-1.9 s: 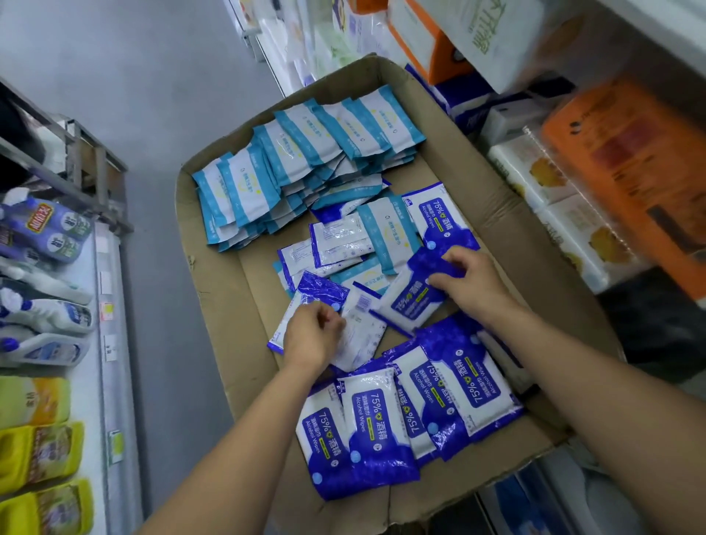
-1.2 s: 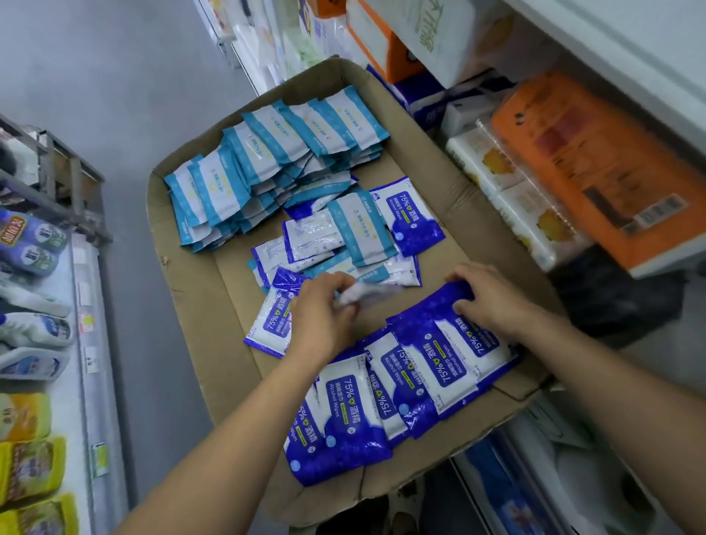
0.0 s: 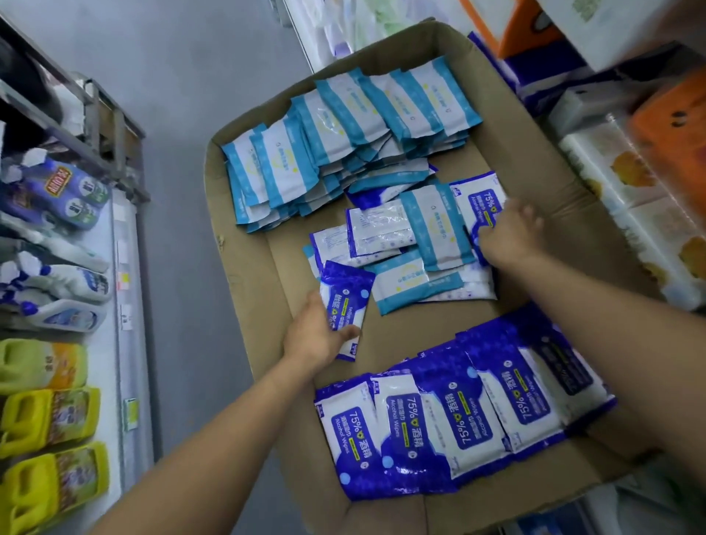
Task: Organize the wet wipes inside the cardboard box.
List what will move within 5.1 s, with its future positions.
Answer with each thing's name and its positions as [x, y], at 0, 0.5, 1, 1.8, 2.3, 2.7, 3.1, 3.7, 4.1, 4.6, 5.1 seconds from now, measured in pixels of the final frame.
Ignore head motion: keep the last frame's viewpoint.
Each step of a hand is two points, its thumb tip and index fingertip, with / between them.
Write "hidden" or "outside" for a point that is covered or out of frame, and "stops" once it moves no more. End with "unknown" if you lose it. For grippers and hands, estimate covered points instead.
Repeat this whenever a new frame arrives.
dark blue alcohol wipes pack: [344, 307] [348, 311] [464, 405] [468, 413] stops
dark blue alcohol wipes pack: [483, 210] [522, 234] [535, 375] [528, 381] stops
light blue wet wipes pack: [437, 226] [437, 226] [437, 226] [432, 228] [472, 234] [454, 243] [378, 153] [332, 113] stops
light blue wet wipes pack: [414, 282] [414, 282] [414, 282] [414, 282] [424, 277] [400, 302] [310, 156] [285, 141] stops
dark blue alcohol wipes pack: [379, 228] [379, 228] [379, 228] [389, 225] [386, 230] [386, 230] [386, 230] [386, 230] [376, 248] [400, 261] [396, 404]
dark blue alcohol wipes pack: [336, 247] [336, 247] [336, 247] [336, 247] [336, 247] [336, 247] [336, 247] [336, 247] [353, 232] [343, 289] [348, 422]
left hand: [359, 326]/[326, 298] [348, 317]/[342, 314] [467, 413]/[447, 406] [392, 246]/[375, 207] [409, 299]/[408, 260] [409, 312]/[387, 308] [308, 161]/[299, 156] [327, 234]/[322, 213] [354, 269]/[340, 227] [330, 296]/[337, 298] [356, 454]/[346, 432]
right hand: [483, 230]/[507, 207] [522, 228]/[523, 234] [533, 374]/[550, 372] [420, 249]/[462, 225] [462, 248]/[474, 243] [454, 259]/[458, 254] [385, 159]/[395, 146] [407, 194]/[407, 174] [407, 254]/[389, 220] [408, 261]/[402, 269] [416, 414]/[424, 419]

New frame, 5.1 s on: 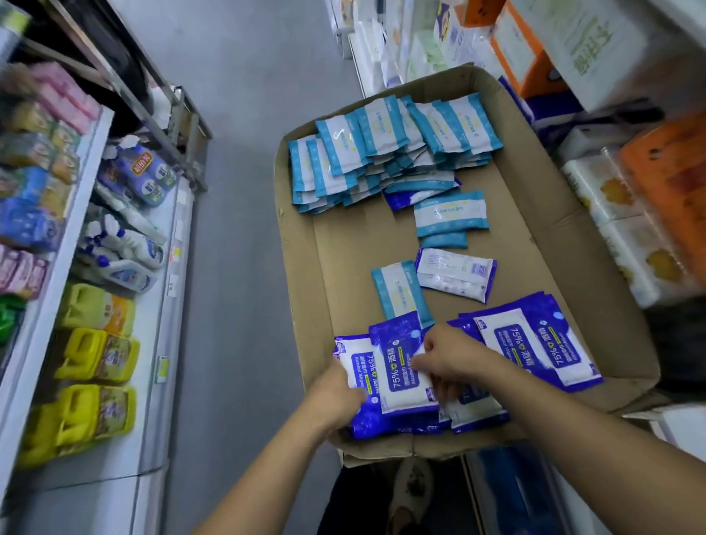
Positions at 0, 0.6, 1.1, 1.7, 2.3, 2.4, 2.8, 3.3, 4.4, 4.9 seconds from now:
dark blue alcohol wipes pack: [402, 364] [395, 385] stops
dark blue alcohol wipes pack: [359, 375] [348, 387] stops
light blue wet wipes pack: [400, 292] [402, 294] [400, 294] [390, 290] [406, 276] [412, 278] [392, 244] [368, 228] [374, 262] [384, 276]
dark blue alcohol wipes pack: [456, 275] [448, 270] [443, 270] [427, 286] [518, 270] [536, 296] hidden hidden [520, 253] [520, 253]
dark blue alcohol wipes pack: [408, 199] [408, 199] [408, 199] [408, 199] [408, 199] [408, 199] [408, 199] [399, 203] [401, 250] [458, 276]
left hand: [364, 389]/[358, 374] [392, 291]/[365, 277] [407, 299]/[390, 288] [397, 293]/[392, 287] [412, 273]/[406, 268] [415, 275]/[412, 271] [396, 237]/[392, 233] [372, 222]/[369, 220] [374, 256]/[374, 254] [389, 270]/[387, 265]
right hand: [417, 361]/[423, 366] [458, 286]/[467, 271] [454, 293]/[460, 261] [420, 297]/[432, 294] [523, 296]/[530, 281] [534, 334]/[538, 310] [472, 244]/[485, 246] [414, 201]/[407, 191] [407, 239]/[417, 235] [465, 282]/[472, 277]

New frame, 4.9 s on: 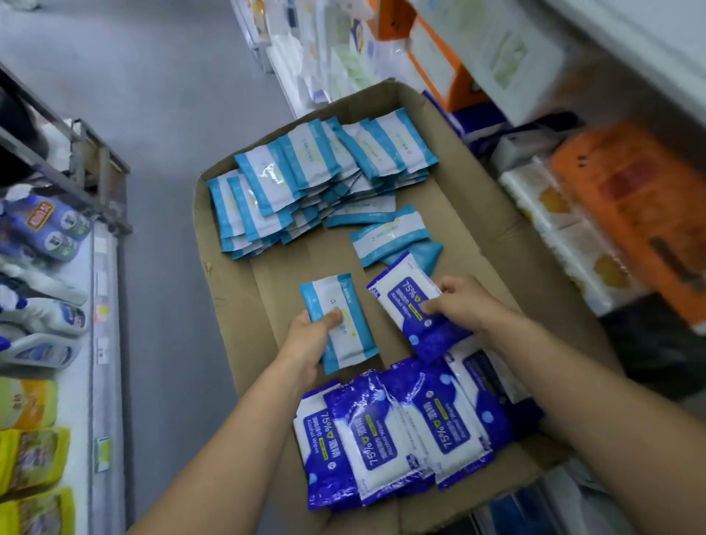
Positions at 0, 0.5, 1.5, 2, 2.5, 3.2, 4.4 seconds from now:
light blue wet wipes pack: [339, 322] [358, 328] [348, 280] [343, 297] [292, 284] [306, 268] [312, 267]
light blue wet wipes pack: [389, 236] [389, 236] [378, 256] [335, 279] [289, 268] [292, 252] [291, 249]
light blue wet wipes pack: [422, 255] [422, 255] [422, 255] [383, 277] [371, 238] [345, 221] [349, 213]
dark blue alcohol wipes pack: [417, 306] [489, 380] [486, 381] hidden hidden hidden hidden
left hand: [342, 313]/[340, 307] [361, 318]/[359, 312] [343, 267]/[344, 266] [338, 271]/[331, 273] [290, 263]/[288, 271] [297, 269]/[292, 270] [246, 189]/[232, 148]
right hand: [425, 314]/[432, 309] [474, 346]/[503, 335] [379, 257]/[402, 235] [380, 289]/[402, 258] [376, 237]/[378, 242] [349, 243]/[354, 243] [359, 214]/[371, 210]

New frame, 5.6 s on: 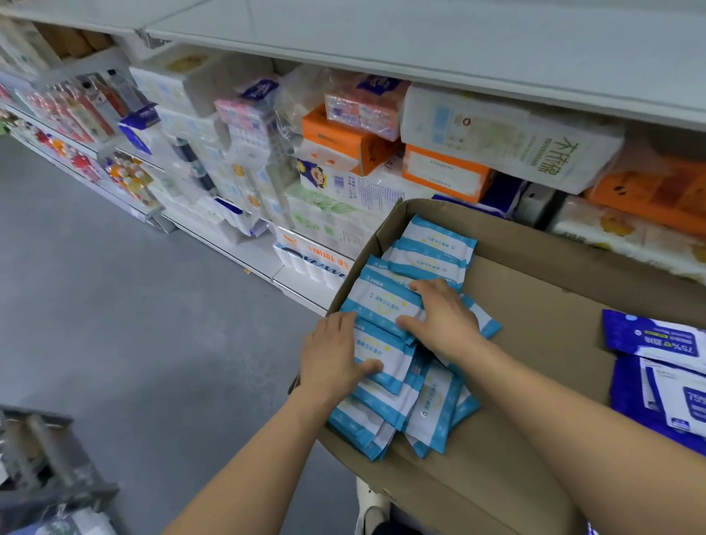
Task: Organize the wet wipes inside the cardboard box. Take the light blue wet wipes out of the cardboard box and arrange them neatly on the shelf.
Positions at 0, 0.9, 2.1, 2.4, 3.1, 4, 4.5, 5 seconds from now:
light blue wet wipes pack: [384, 303] [359, 257] [170, 4] outside outside outside stops
light blue wet wipes pack: [377, 353] [326, 292] [146, 59] [174, 25] [221, 0] outside outside outside
left hand: [383, 356]/[354, 304] [313, 270]/[314, 267] [108, 26]/[121, 37] outside outside outside outside outside
right hand: [397, 315]/[412, 281] [361, 273]/[375, 267] [172, 7]/[186, 3] outside outside outside outside outside

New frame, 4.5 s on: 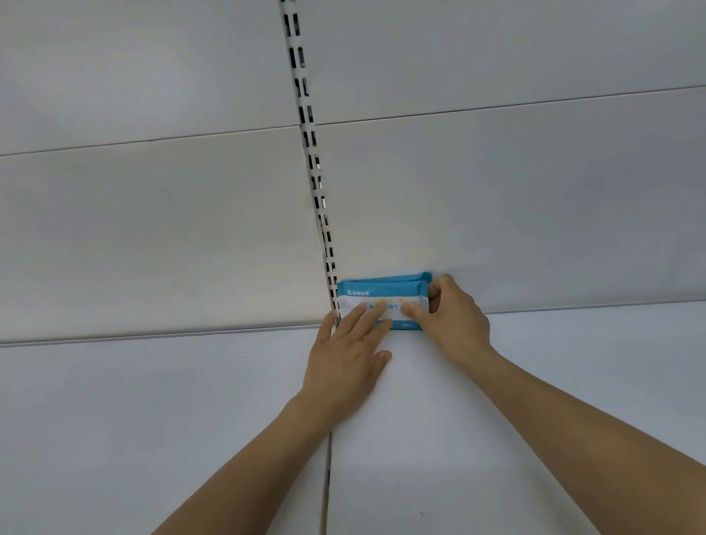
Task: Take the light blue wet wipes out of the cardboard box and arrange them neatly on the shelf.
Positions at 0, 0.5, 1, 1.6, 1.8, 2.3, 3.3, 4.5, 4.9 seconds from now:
light blue wet wipes pack: hidden hidden hidden outside outside outside outside [361, 437] [320, 370]
light blue wet wipes pack: hidden hidden hidden outside outside outside outside [451, 374] [387, 315]
left hand: [384, 353]/[382, 332] [471, 357]/[451, 300] outside outside outside outside outside [341, 410]/[336, 386] [306, 363]/[305, 347]
right hand: [406, 302]/[428, 295] [510, 342]/[517, 297] outside outside outside outside outside [476, 379]/[472, 362] [410, 319]/[409, 306]

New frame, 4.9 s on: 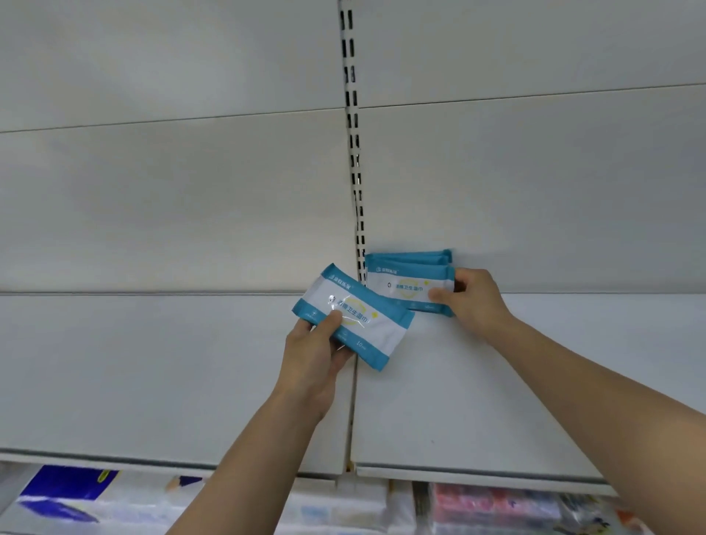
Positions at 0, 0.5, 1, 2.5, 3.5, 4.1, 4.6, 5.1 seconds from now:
light blue wet wipes pack: [353, 315] [365, 304] [414, 306] [390, 278] stops
light blue wet wipes pack: [409, 286] [408, 281] [411, 268] hidden hidden hidden hidden hidden
light blue wet wipes pack: outside outside outside outside outside outside outside [457, 354]
light blue wet wipes pack: outside outside outside outside outside outside outside [516, 379]
left hand: [338, 314]/[338, 302] [357, 305]/[351, 292] [397, 317]/[395, 263] outside outside outside outside [473, 372]/[460, 342]
right hand: [431, 289]/[430, 278] [433, 280]/[439, 288] [429, 298]/[430, 297] outside outside outside outside [545, 377]/[541, 364]

